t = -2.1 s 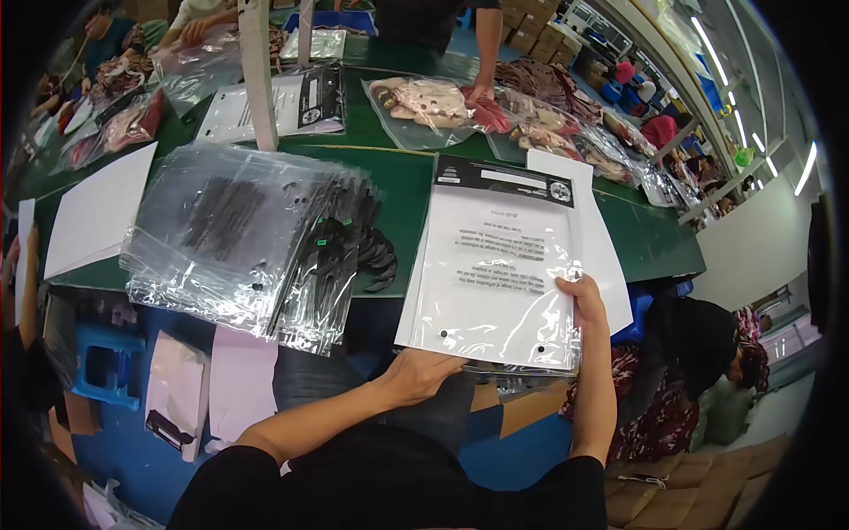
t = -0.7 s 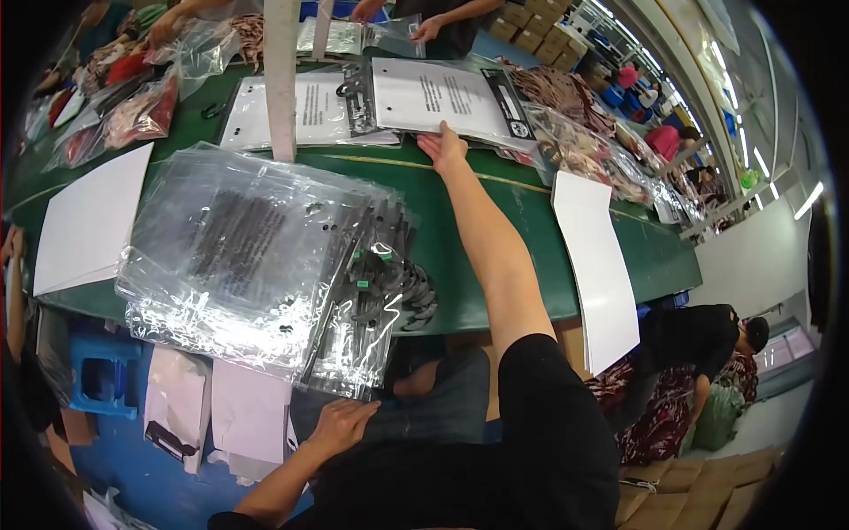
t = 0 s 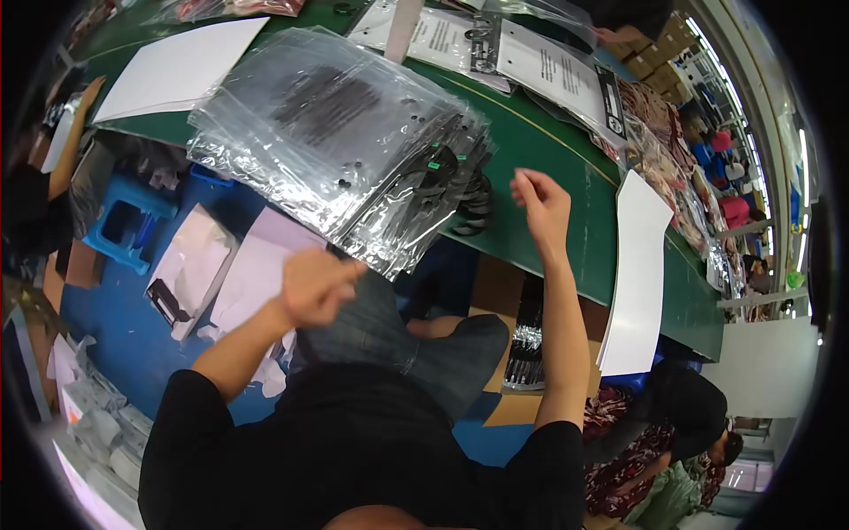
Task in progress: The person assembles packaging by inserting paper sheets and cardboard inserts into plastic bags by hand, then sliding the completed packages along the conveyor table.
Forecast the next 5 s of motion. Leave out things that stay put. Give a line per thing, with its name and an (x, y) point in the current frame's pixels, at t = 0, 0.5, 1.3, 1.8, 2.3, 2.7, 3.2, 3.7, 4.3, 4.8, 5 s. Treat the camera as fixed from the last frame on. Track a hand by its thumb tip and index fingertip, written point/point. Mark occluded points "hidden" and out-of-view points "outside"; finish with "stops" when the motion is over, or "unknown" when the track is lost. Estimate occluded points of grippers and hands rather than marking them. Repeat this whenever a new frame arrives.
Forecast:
clear plastic bag: (342, 129) (333, 122) (375, 61) (623, 222) (564, 196) (554, 188) (555, 202) (559, 204) (550, 197) (531, 179) (528, 179)
left hand: (356, 284)/(360, 267) (320, 242)/(334, 202) (264, 161)/(262, 133) (495, 91)/(536, 89) (539, 211)/(549, 196) (532, 227)/(536, 202) (507, 282)/(524, 271) (517, 285)/(530, 264) (496, 262)/(523, 244) (511, 232)/(533, 203) (519, 219)/(535, 190)
right hand: (519, 175)/(514, 174) (436, 165)/(440, 148) (485, 86)/(459, 70) (689, 345)/(694, 324) (558, 276)/(554, 272) (546, 271)/(544, 271) (546, 289)/(543, 284) (548, 282)/(551, 275) (523, 272)/(530, 263) (533, 227)/(547, 212) (539, 219)/(548, 205)

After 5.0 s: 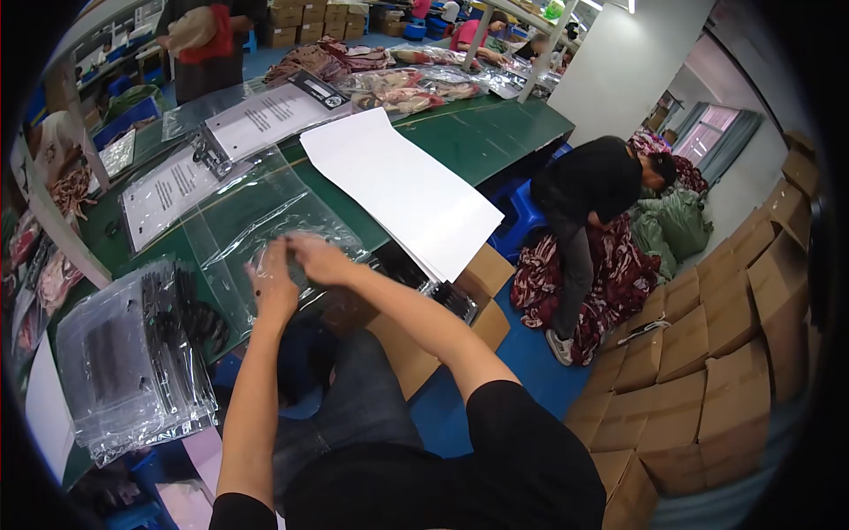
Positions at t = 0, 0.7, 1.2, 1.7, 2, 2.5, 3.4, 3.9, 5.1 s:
clear plastic bag: (269, 235) (253, 235) (249, 238) (246, 240) (249, 244) (256, 239) (252, 248) (221, 261) (203, 261)
white cardboard insert with black header: (401, 188) (401, 188) (384, 172) (393, 182) (405, 193) (423, 206) (371, 328) (353, 326) (281, 312)
left hand: (285, 274)/(271, 243) (278, 289)/(262, 267) unknown
right hand: (298, 256)/(293, 237) (308, 237)/(313, 244) (291, 156)/(306, 148) (328, 140)/(333, 143) (351, 161)/(355, 164) (380, 155)/(379, 153) (285, 340)/(282, 337) (272, 278)/(271, 276) (213, 276)/(220, 268)

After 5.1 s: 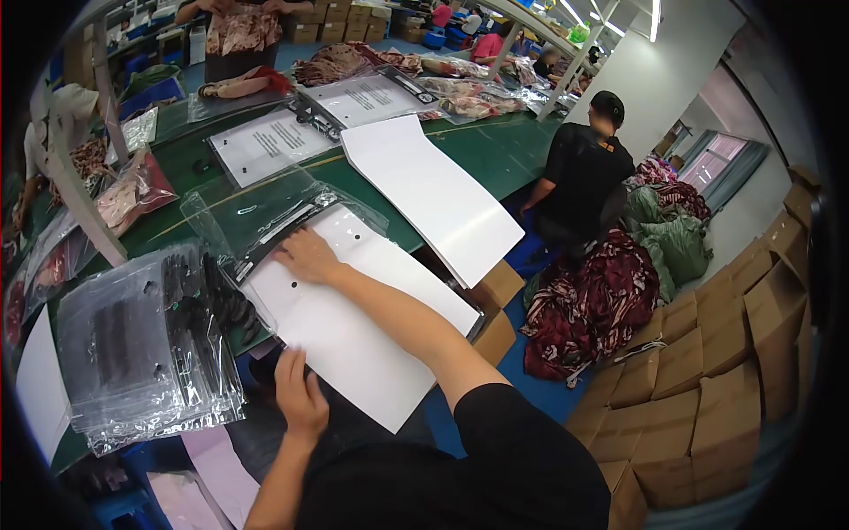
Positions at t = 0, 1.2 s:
white cardboard insert with black header: (356, 307) (335, 307)
left hand: (306, 376)/(302, 352) (315, 341)/(308, 323)

